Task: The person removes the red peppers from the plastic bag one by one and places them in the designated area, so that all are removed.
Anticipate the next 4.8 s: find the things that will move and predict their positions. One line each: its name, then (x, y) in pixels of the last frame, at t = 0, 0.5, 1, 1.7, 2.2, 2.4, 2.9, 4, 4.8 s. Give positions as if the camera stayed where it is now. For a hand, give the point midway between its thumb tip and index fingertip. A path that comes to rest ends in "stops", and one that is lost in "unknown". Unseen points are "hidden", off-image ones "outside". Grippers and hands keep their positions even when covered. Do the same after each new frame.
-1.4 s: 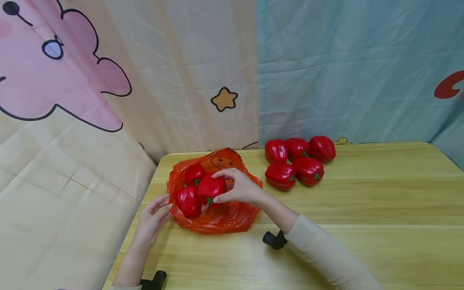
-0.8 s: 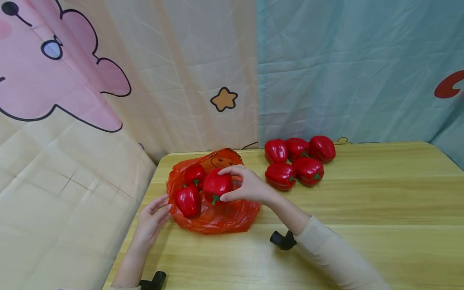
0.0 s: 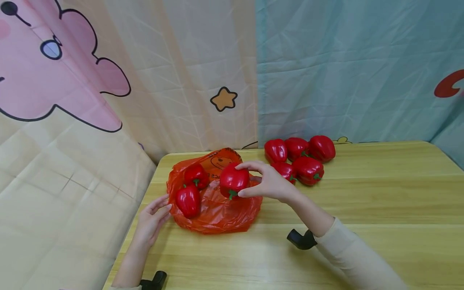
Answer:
red bell pepper: (234, 180) (247, 179) (261, 176) (279, 177) (297, 178) (304, 179) (318, 181) (344, 187) (342, 181)
right hand: (235, 181) (250, 180) (263, 177) (285, 177) (303, 178) (309, 179) (327, 179) (352, 185) (349, 177)

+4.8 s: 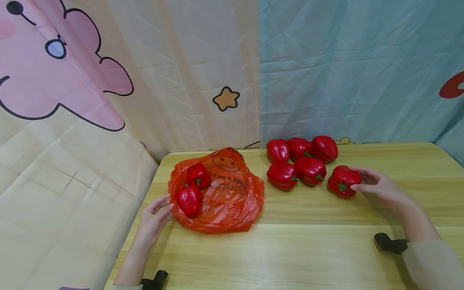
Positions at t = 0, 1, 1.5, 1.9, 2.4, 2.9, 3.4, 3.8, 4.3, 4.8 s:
red bell pepper: (344, 181) (340, 174) stops
right hand: (352, 178) (347, 169) (348, 165) (344, 155) (312, 149) (271, 154) (236, 161) (220, 168) (206, 175) (195, 186)

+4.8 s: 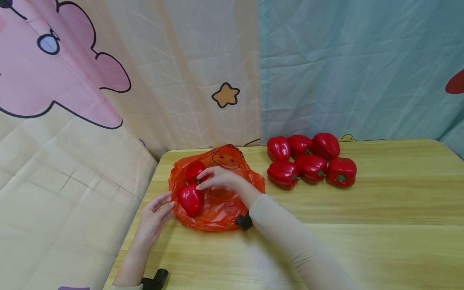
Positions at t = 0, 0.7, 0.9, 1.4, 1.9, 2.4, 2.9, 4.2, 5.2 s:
red bell pepper: (191, 200) (191, 200) (191, 200) (191, 200) (192, 201) (195, 198) (200, 195) (225, 194) (254, 197)
right hand: (195, 184) (191, 190) (191, 191) (190, 193) (192, 193) (196, 190) (200, 186) (228, 184) (260, 187)

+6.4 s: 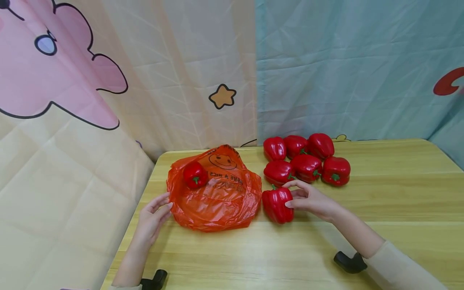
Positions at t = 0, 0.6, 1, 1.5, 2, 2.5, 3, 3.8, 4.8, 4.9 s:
right hand: (284, 196) (288, 195) (290, 194) (289, 193) (289, 194) (291, 193) (290, 182) (256, 166) (220, 164) (217, 164)

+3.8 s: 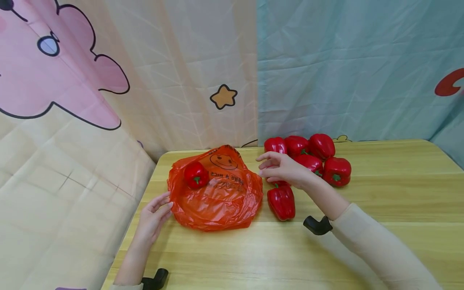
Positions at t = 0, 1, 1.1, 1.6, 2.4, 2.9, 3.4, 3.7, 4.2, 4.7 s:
right hand: (257, 166) (220, 164) (218, 164) (208, 165) (201, 167) (200, 167) stops

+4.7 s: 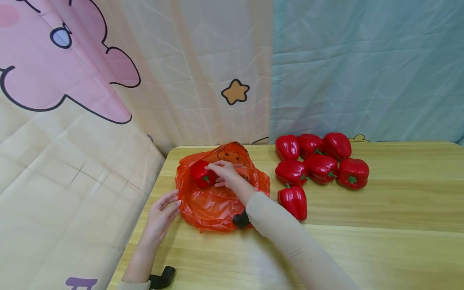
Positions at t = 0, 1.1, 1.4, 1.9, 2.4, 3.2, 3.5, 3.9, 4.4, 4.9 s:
red bell pepper: (203, 174) (208, 174) (210, 172) (215, 168) (224, 165) (248, 161) (258, 160) (273, 161) (291, 167) (306, 174)
right hand: (207, 166) (213, 165) (215, 164) (222, 160) (232, 157) (259, 153) (270, 152) (287, 153) (305, 160) (322, 167)

